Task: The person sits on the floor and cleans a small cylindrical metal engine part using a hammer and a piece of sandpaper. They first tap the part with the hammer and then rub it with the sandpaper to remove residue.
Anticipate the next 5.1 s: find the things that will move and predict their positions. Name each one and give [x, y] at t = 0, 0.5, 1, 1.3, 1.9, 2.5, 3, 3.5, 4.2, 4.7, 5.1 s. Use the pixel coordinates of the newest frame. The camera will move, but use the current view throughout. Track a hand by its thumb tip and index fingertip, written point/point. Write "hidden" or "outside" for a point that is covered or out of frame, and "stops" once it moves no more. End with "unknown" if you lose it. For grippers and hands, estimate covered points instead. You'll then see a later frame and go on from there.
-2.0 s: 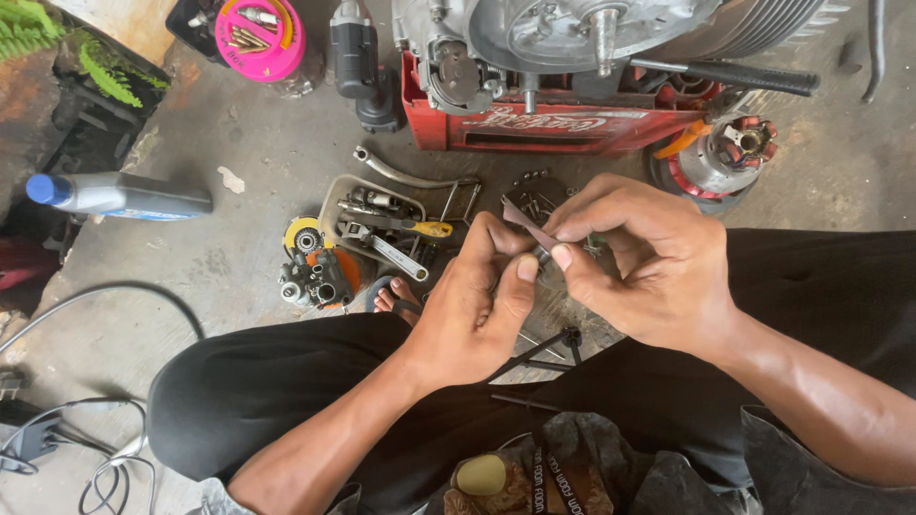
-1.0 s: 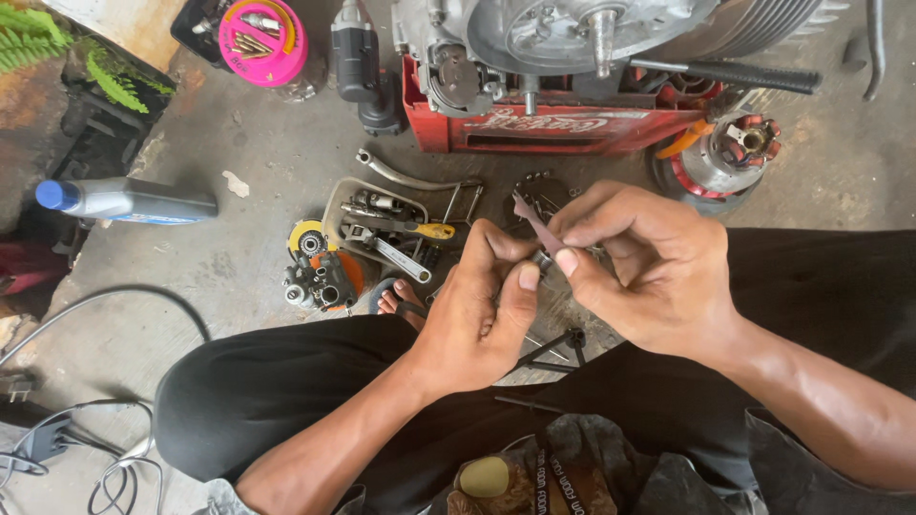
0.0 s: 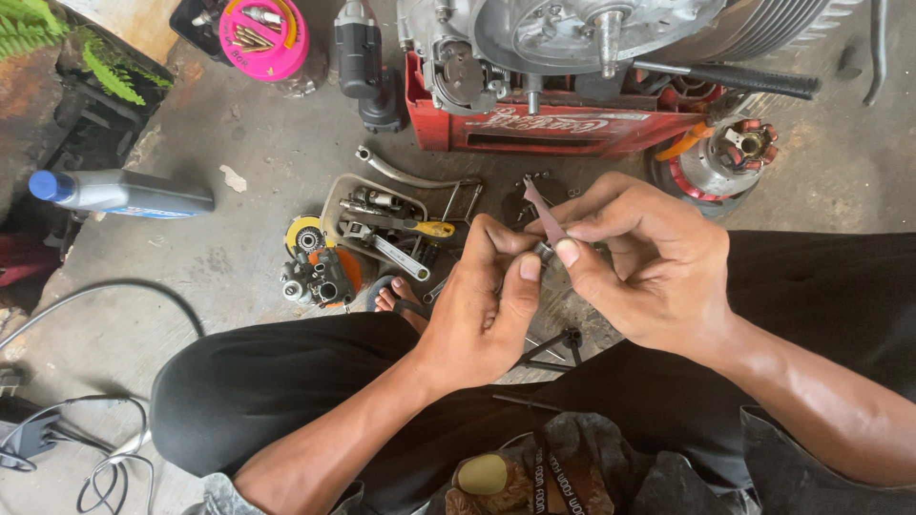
spark plug: [541, 250] [540, 251] [543, 257] [544, 256] [541, 255] [546, 257] [552, 258] [547, 261] [547, 274] [550, 264] [523, 261]
folded reddish sandpaper: [548, 220] [546, 225] [543, 233] [541, 233] [544, 234] [552, 229] [583, 211] [558, 231] [555, 249] [558, 240] [558, 225]
left hand: [535, 267]/[522, 266] [532, 266]/[528, 263] [537, 269]/[521, 272] [538, 266]/[521, 269] [531, 265]/[519, 271] [531, 268]/[520, 273] [538, 269]/[556, 249] [528, 266]/[556, 251] [528, 280]/[558, 268] [533, 265]/[546, 258] [548, 278]/[538, 242]
right hand: [563, 250]/[580, 240] [561, 254]/[572, 238] [562, 257]/[572, 244] [562, 253]/[569, 242] [565, 255]/[574, 243] [568, 253]/[578, 240] [604, 241]/[606, 224] [584, 260]/[586, 239] [580, 279]/[584, 258] [582, 265]/[591, 247] [581, 250]/[588, 233]

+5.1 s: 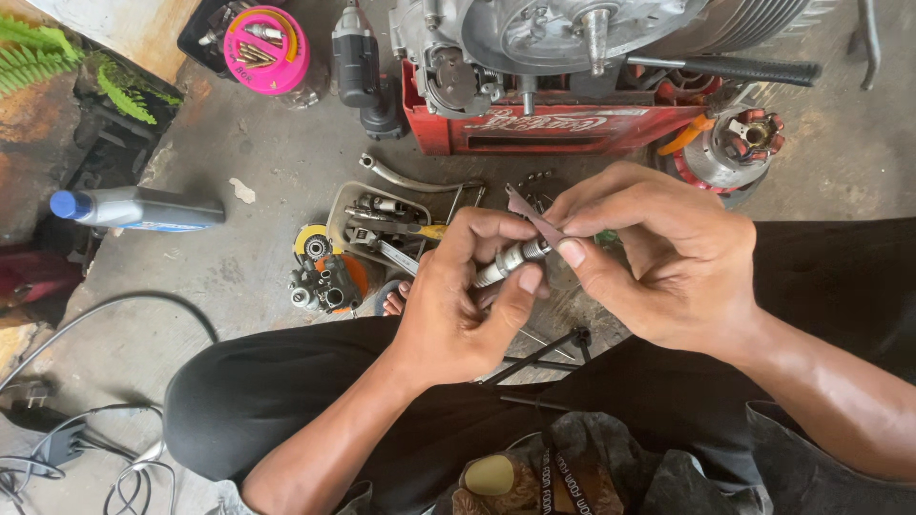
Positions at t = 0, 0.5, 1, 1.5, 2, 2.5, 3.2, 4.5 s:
spark plug: [510, 260] [505, 262] [503, 271] [505, 277] [494, 285] [500, 276] [500, 280] [492, 298]
folded reddish sandpaper: [541, 223] [537, 224] [528, 241] [527, 256] [524, 266] [530, 252] [529, 257] [524, 288]
left hand: [534, 277]/[524, 241] [530, 272]/[517, 248] [530, 280]/[518, 250] [534, 285]/[527, 263] [528, 287]/[525, 264] [528, 280]/[529, 262] [531, 280]/[529, 270] [542, 301]/[521, 275]
right hand: [565, 247]/[570, 230] [558, 243]/[559, 231] [553, 260]/[553, 245] [558, 264]/[556, 252] [563, 270]/[556, 259] [563, 267]/[566, 251] [564, 269]/[564, 254] [567, 276]/[562, 275]

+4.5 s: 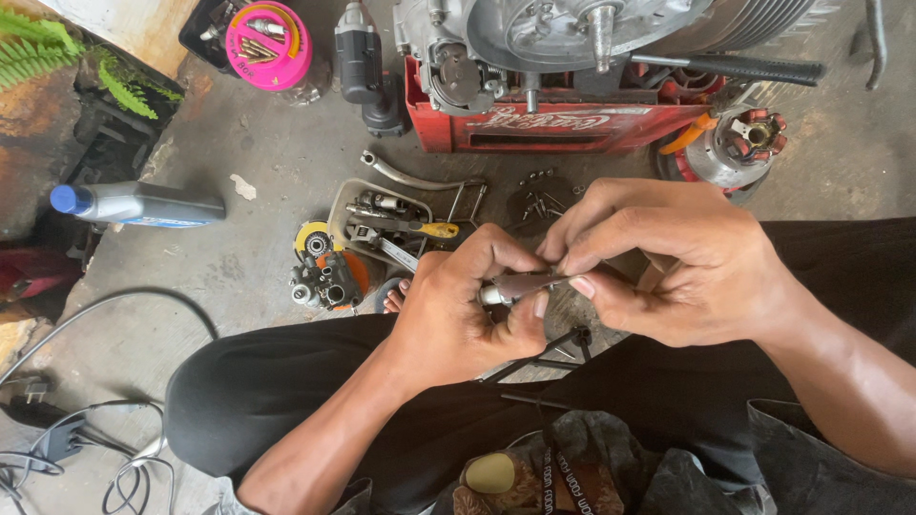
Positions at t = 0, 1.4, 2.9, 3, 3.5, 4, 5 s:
spark plug: [497, 293] [506, 284] [516, 284] [514, 280] [513, 266] stops
folded reddish sandpaper: [530, 283] [523, 294] [541, 260] [543, 258] [551, 239] [547, 221] [555, 208]
left hand: [548, 296]/[526, 271] [535, 299]/[526, 270] [552, 295]/[532, 262] [549, 293]/[527, 262] [536, 283]/[513, 246] stops
right hand: [573, 272]/[568, 270] [571, 279]/[566, 283] [587, 268]/[592, 250] [586, 275]/[584, 255] [567, 263]/[574, 239] [562, 244]/[565, 229] [573, 228]/[576, 228]

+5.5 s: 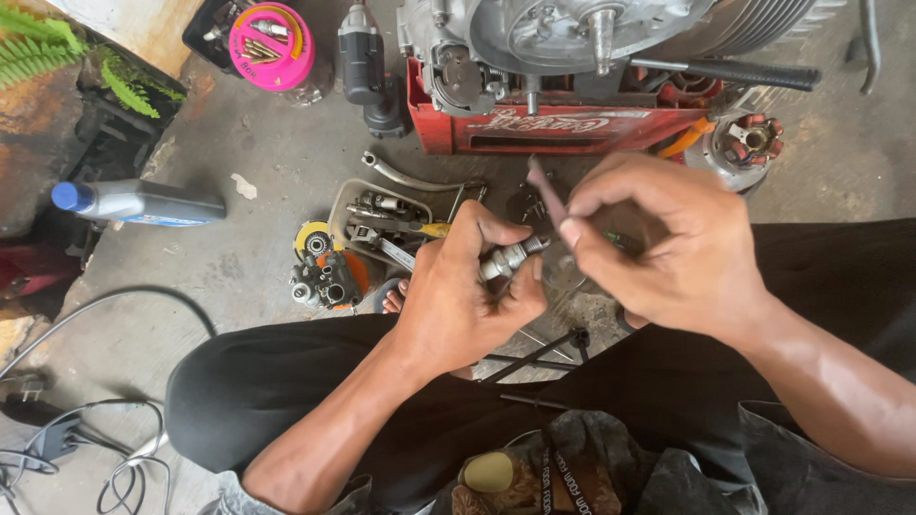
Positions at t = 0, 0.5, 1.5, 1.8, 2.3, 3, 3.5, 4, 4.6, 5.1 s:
spark plug: [512, 256] [513, 257] [513, 255] [514, 256] [513, 256] [551, 245] [551, 247] [547, 244] [549, 245] [539, 267]
folded reddish sandpaper: [552, 202] [553, 198] [549, 211] [549, 214] [547, 211] [566, 200] [561, 206] [559, 207] [560, 206] [550, 228]
left hand: [535, 270]/[514, 240] [534, 271]/[513, 239] [534, 270]/[514, 240] [540, 269]/[515, 240] [536, 267]/[512, 244] [555, 270]/[532, 250] [551, 269]/[534, 245] [547, 266]/[527, 247] [551, 267]/[527, 252] [545, 289]/[517, 274]
right hand: [569, 223]/[576, 221] [570, 219]/[578, 221] [560, 231]/[566, 226] [561, 238]/[572, 224] [560, 237]/[572, 226] [578, 238]/[590, 215] [571, 243]/[592, 230] [570, 238]/[595, 236] [572, 241]/[599, 239] [564, 259]/[588, 254]

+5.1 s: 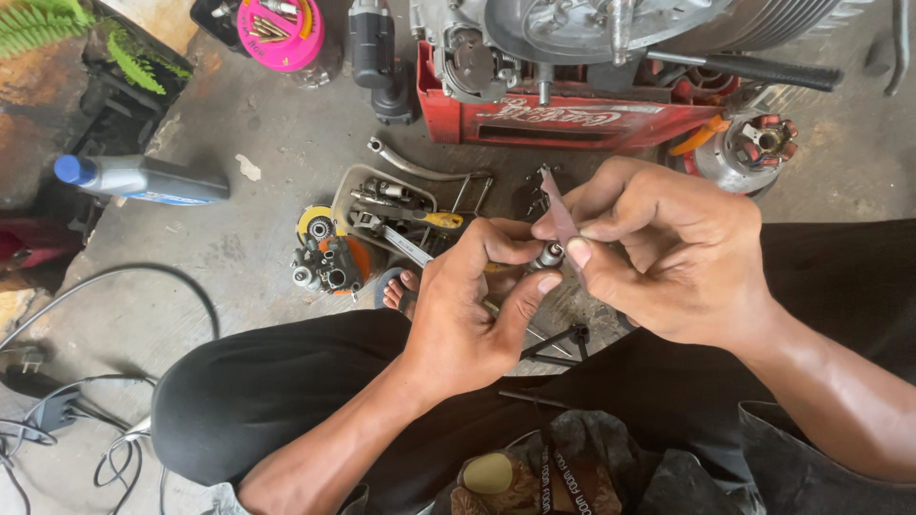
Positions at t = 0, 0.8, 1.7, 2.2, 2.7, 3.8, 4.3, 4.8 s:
folded reddish sandpaper: [561, 217] [574, 216] [568, 206] [562, 204] stops
left hand: [552, 280]/[524, 264] [563, 280]/[538, 259] [557, 265]/[532, 248] [552, 266]/[526, 246] stops
right hand: [574, 250]/[598, 246] [585, 252]/[615, 246] [573, 240]/[602, 242] [565, 238]/[597, 239] [565, 236]/[597, 241] [568, 226]/[606, 234] stops

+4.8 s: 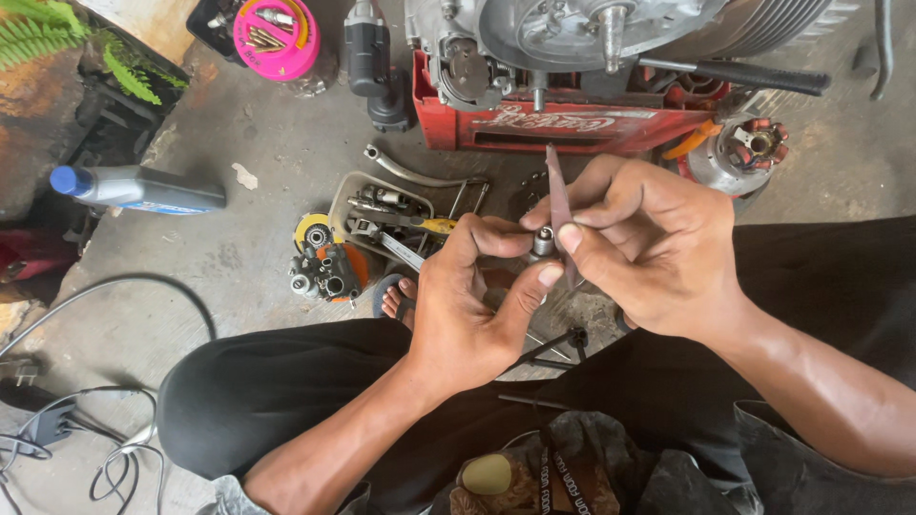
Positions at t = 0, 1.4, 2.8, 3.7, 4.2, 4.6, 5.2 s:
spark plug: [542, 246] [547, 253] [552, 261] [559, 265] stops
folded reddish sandpaper: [560, 206] [560, 212] [563, 224] [563, 228] stops
left hand: [551, 272]/[522, 253] [554, 275]/[527, 259] [555, 278]/[540, 263] [557, 279]/[540, 275] stops
right hand: [565, 232]/[603, 243] [573, 245]/[602, 243] [580, 255]/[620, 259] [582, 257]/[616, 262] [581, 258]/[615, 260] [578, 248]/[613, 256] [577, 258]/[608, 264]

